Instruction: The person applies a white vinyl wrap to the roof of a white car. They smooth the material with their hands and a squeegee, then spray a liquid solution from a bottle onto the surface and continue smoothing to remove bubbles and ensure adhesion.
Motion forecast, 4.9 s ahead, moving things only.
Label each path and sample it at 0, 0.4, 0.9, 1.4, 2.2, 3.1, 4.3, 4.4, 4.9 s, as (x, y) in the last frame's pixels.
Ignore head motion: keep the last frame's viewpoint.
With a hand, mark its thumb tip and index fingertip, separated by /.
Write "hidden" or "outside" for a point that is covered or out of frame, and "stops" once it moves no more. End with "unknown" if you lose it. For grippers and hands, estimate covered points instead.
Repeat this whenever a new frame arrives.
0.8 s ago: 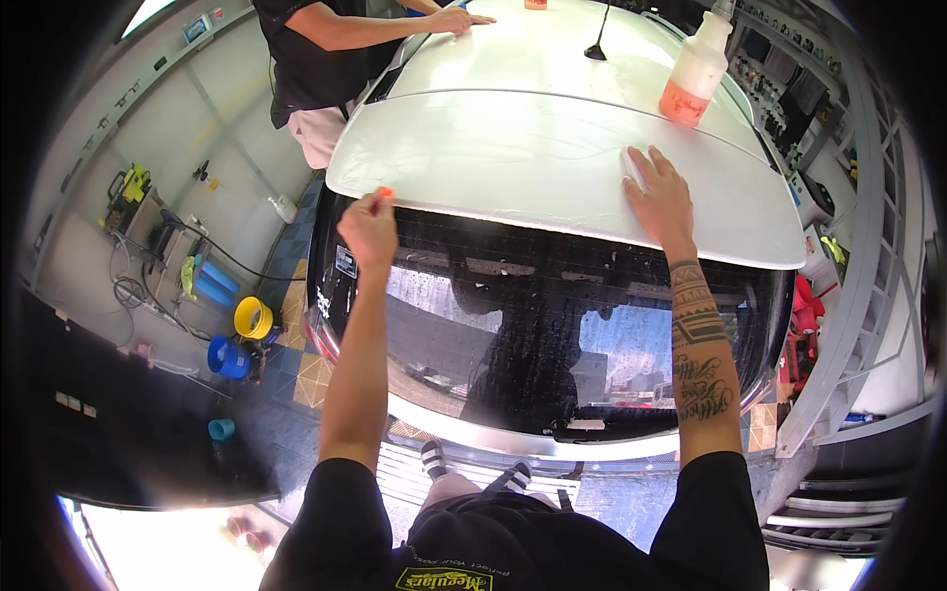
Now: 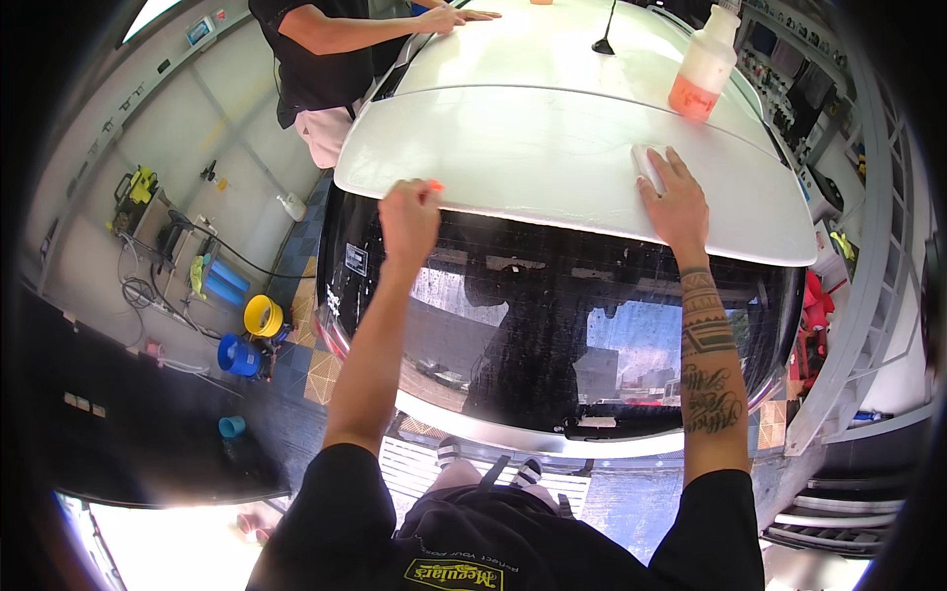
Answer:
small orange clay piece: (434, 188) (380, 188) (516, 210) (437, 192) (458, 192) (537, 228) (412, 190) (399, 192) (387, 188)
white rectangular block: (647, 167) (641, 166) (645, 167) (649, 169) (651, 170) (651, 172) (662, 174) (664, 175) (675, 179)
left hand: (429, 191)/(430, 187) (401, 185)/(397, 185) (481, 207)/(478, 201) (449, 197)/(448, 194) (448, 193)/(446, 191) (510, 227)/(511, 223) (435, 203)/(435, 190) (423, 203)/(422, 189) (397, 197)/(399, 184)

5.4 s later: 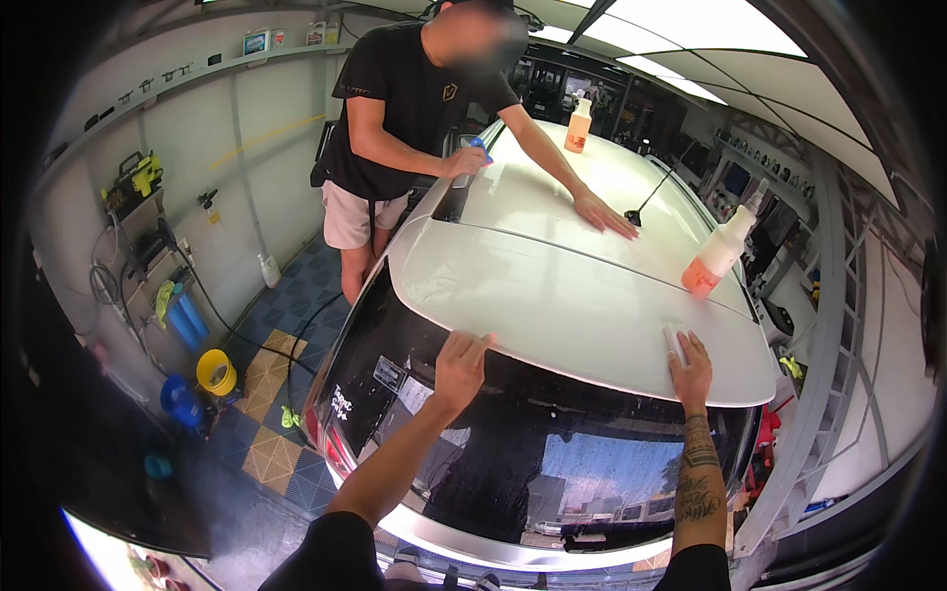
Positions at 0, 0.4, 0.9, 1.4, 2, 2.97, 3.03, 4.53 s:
small orange clay piece: (490, 340) (421, 314) (468, 333) (458, 319) (488, 319) (498, 320) (468, 294) (713, 359)
white rectangular block: (676, 346) (672, 343) (678, 344) (679, 344) (653, 339) (656, 342) (655, 342) (677, 330)
left hand: (449, 328)/(453, 320) (453, 329)/(458, 324) (444, 327)/(447, 325) (451, 321)/(456, 319) (469, 309)/(467, 311) (475, 306)/(473, 309) (467, 296)/(465, 299) (671, 354)/(690, 318)
right hand: (671, 357)/(679, 333) (670, 355)/(678, 333) (677, 355)/(683, 332) (678, 354)/(684, 332) (646, 353)/(661, 328) (649, 357)/(661, 331) (649, 355)/(661, 330) (707, 362)/(707, 360)

